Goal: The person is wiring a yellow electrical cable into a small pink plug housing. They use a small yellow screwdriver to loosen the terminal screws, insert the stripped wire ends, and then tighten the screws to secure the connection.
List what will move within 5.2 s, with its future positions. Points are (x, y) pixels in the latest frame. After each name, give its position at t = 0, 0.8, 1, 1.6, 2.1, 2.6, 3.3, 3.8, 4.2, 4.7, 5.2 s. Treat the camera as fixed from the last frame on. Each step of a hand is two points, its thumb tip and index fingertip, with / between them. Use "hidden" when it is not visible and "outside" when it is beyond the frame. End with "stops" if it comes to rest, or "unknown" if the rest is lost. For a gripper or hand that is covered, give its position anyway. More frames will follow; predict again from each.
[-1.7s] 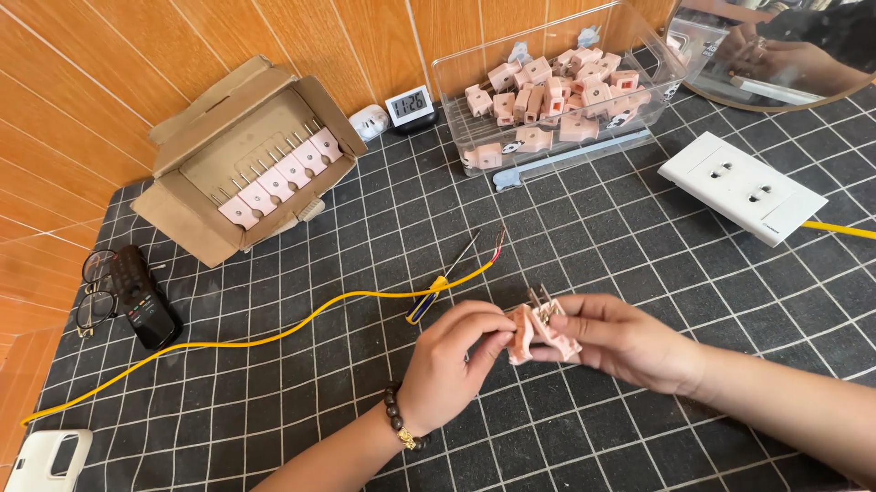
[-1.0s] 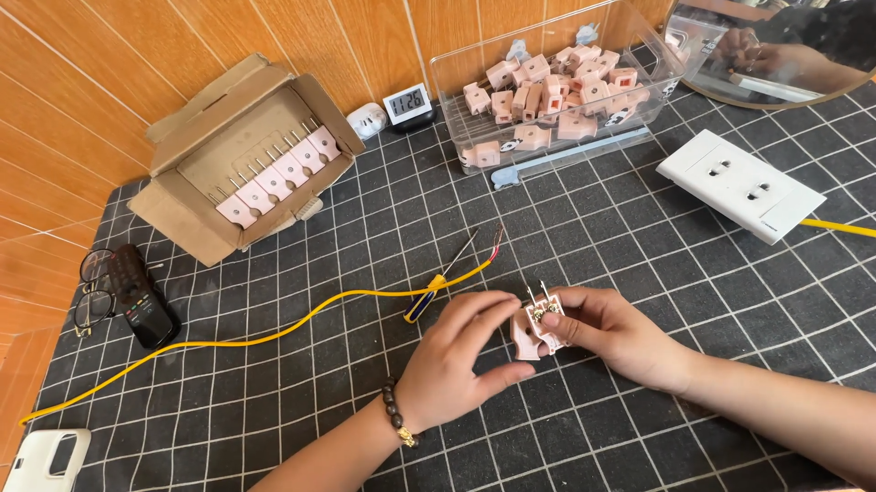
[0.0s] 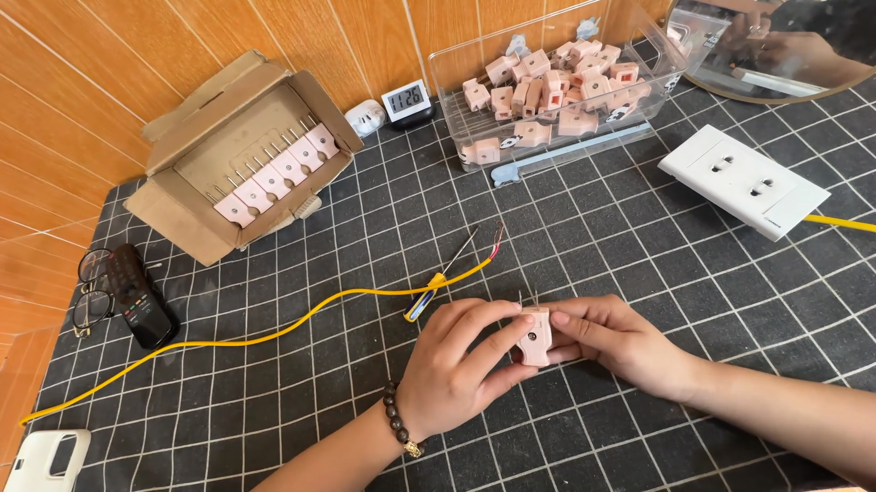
pink two-pin plug: (537, 335) (631, 206) (635, 201) (600, 233) (574, 261) (572, 262) (568, 265) (566, 267) stops
yellow and blue screwdriver: (435, 286) (435, 283) (435, 284) (472, 291) (476, 308) (477, 314) (472, 317) (478, 325) (480, 319) (480, 314) (474, 310)
left hand: (536, 365)/(530, 318) (426, 305)/(429, 281) (433, 311)/(423, 273) (472, 310)/(468, 279) (472, 323)/(478, 298) (481, 324)/(482, 300) (474, 329)/(472, 306) (480, 334)/(481, 315) (483, 327)/(474, 315) (490, 324)/(488, 308) (476, 321)/(485, 312)
right hand: (557, 319)/(515, 312) (634, 205)/(610, 201) (639, 200)/(616, 197) (597, 238)/(579, 223) (572, 271)/(550, 255) (571, 273)/(550, 259) (566, 285)/(546, 262) (566, 292)/(545, 263) (562, 296)/(549, 265) (561, 297)/(552, 271) (562, 298)/(555, 270)

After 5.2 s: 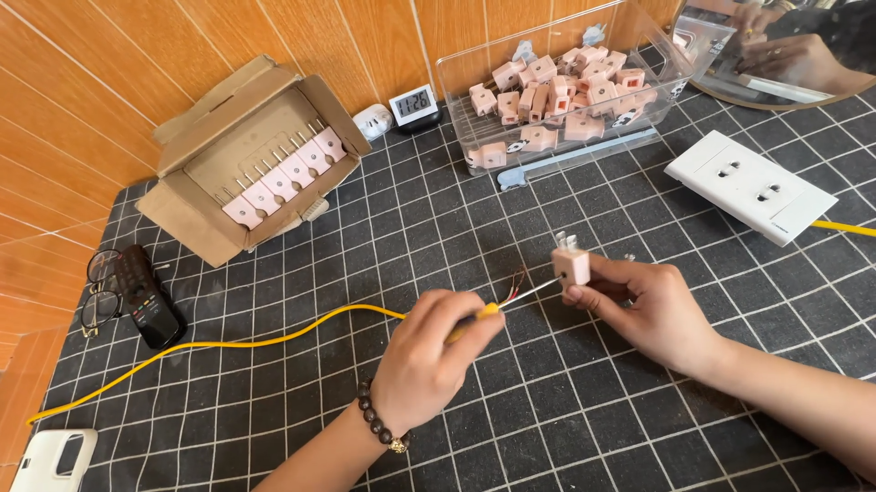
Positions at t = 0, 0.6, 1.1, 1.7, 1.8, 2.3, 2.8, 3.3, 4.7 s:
yellow and blue screwdriver: (487, 312) (487, 313) (495, 323) (485, 313) (487, 317) (489, 322) (481, 317) (483, 316) (492, 329)
left hand: (488, 322)/(497, 314) (487, 325)/(486, 304) (498, 336)/(505, 329) (480, 321)/(479, 304) (494, 334)/(493, 324) (498, 344)/(492, 307) (480, 332)/(478, 288) (491, 332)/(498, 304) (498, 339)/(490, 323)
right hand: (572, 301)/(565, 273) (572, 300)/(561, 268) (572, 302)/(561, 270) (573, 302)/(562, 269) (574, 306)/(564, 269) (573, 306)/(566, 271) (576, 302)/(569, 267) (581, 299)/(577, 257) (572, 305)/(557, 277)

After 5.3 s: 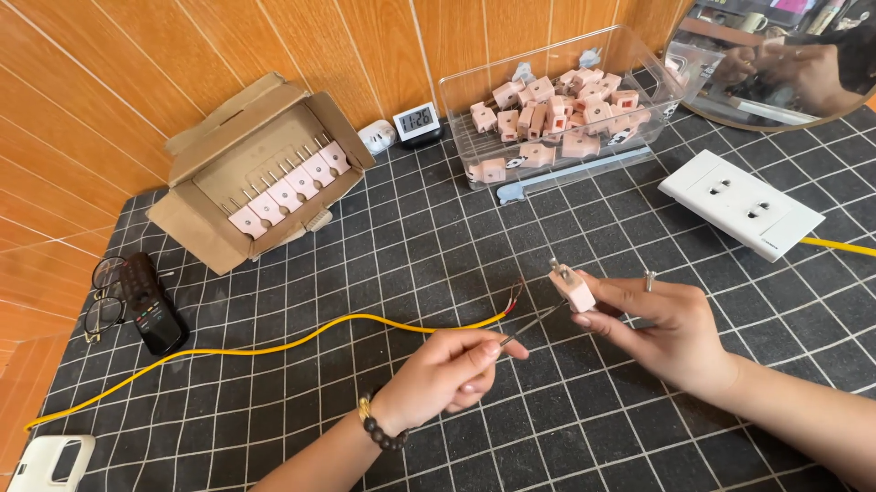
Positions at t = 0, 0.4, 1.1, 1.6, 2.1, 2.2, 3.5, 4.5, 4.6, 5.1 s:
yellow and blue screwdriver: (495, 347) (484, 343) (481, 324) (484, 327) (481, 331) (484, 339) (481, 330) (486, 333) (486, 335) (477, 330)
left hand: (495, 349)/(525, 358) (500, 350)/(504, 318) (467, 310)/(500, 320) (489, 336)/(499, 328) (494, 340)/(500, 319) (482, 328)/(509, 339) (491, 339)/(492, 311) (488, 345)/(498, 333) (492, 349)/(491, 326) (490, 339)/(492, 318)
right hand: (581, 325)/(580, 282) (572, 321)/(561, 281) (582, 314)/(586, 271) (580, 308)/(576, 274) (576, 318)/(573, 274) (580, 323)/(580, 280) (576, 307)/(575, 285) (578, 313)/(578, 283) (578, 313)/(577, 283) (575, 316)/(574, 293)

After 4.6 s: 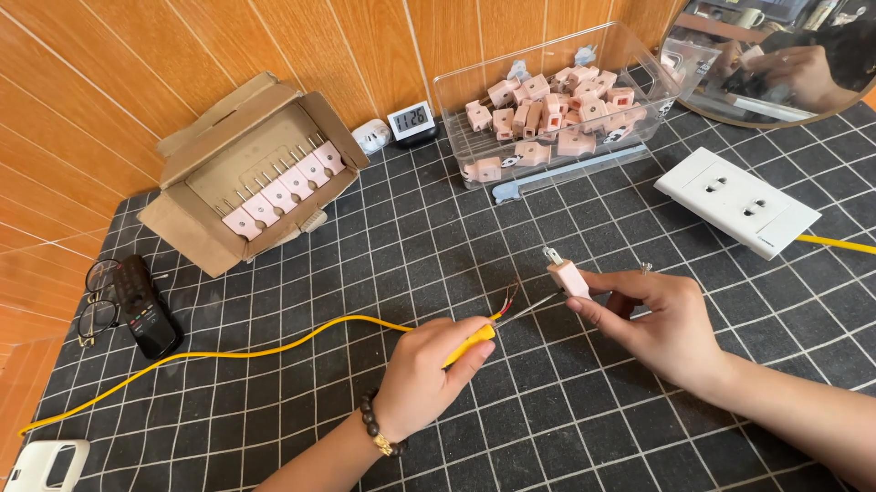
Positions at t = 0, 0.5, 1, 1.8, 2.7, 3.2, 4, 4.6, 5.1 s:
pink two-pin plug: (569, 280) (565, 285) (561, 290) (560, 292) (557, 296) (566, 295) (559, 271) (553, 282) (561, 274)
yellow and blue screwdriver: (483, 333) (474, 329) (482, 342) (480, 350) (483, 340) (492, 350) (481, 336) (473, 341) (473, 327)
left hand: (489, 348)/(489, 325) (487, 338)/(489, 316) (494, 352)/(488, 329) (498, 351)/(477, 373) (491, 344)/(481, 339) (497, 345)/(510, 384) (489, 351)/(512, 308) (490, 343)/(482, 335) (459, 304)/(496, 344)
right hand: (576, 311)/(575, 281) (573, 314)/(572, 290) (569, 316)/(563, 298) (571, 327)/(568, 296) (565, 326)/(561, 300) (572, 331)/(586, 301) (573, 308)/(563, 261) (566, 314)/(551, 278) (575, 311)/(569, 268)

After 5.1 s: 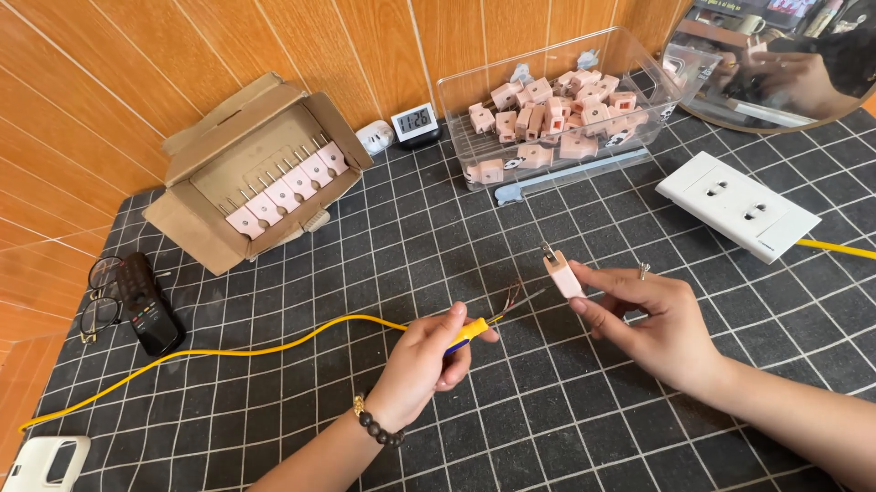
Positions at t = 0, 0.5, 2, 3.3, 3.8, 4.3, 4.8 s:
left hand: (461, 305)/(498, 345) (455, 313)/(480, 320) (454, 314)/(476, 308) (468, 325)/(481, 318) (474, 331)/(477, 311) (461, 328)/(471, 302) (466, 327)/(475, 308)

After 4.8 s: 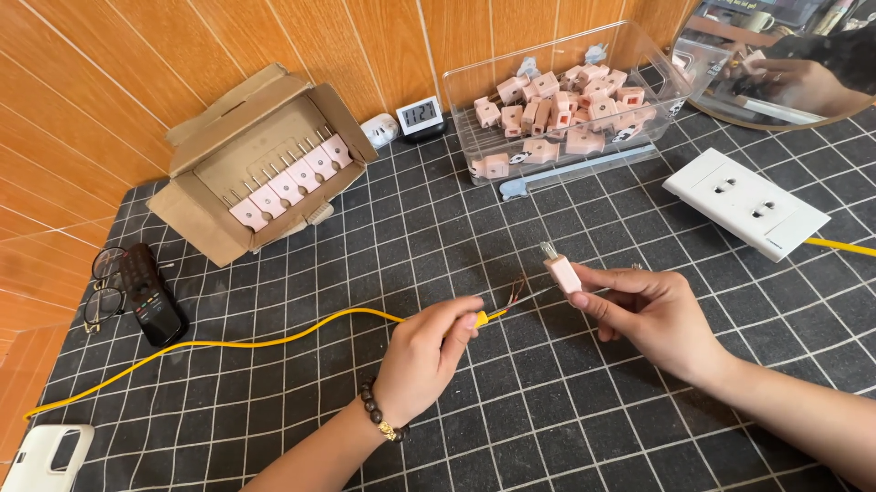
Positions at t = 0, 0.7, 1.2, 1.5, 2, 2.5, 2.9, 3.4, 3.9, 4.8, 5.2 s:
pink two-pin plug: (563, 275) (562, 274) (580, 255) (526, 347) (307, 147) (310, 124) (316, 116) (316, 104) stops
yellow and blue screwdriver: (478, 320) (479, 317) (496, 340) stops
pink two-pin plug: (491, 165) (491, 165) (491, 165) (491, 165) (491, 165) (491, 165) (491, 165) (491, 165) (491, 165) (556, 191) (576, 297)
left hand: (470, 323)/(480, 304) (484, 329)/(481, 317) (502, 344)/(503, 338) (522, 364)/(517, 319) (316, 145)/(313, 148) (318, 126)/(308, 123) (311, 128)/(302, 111) (345, 136)/(347, 127) (543, 136)/(535, 120) (549, 183)/(539, 189) (477, 310)/(472, 320)
right hand: (579, 307)/(570, 268) (578, 306)/(567, 268) (594, 282)/(586, 249) (551, 376)/(524, 343) (553, 353)/(534, 349) (552, 348)/(535, 345) (550, 346)/(535, 345) (552, 346)/(535, 348) (557, 351)/(544, 351) (592, 302)/(551, 263) (580, 306)/(548, 286)

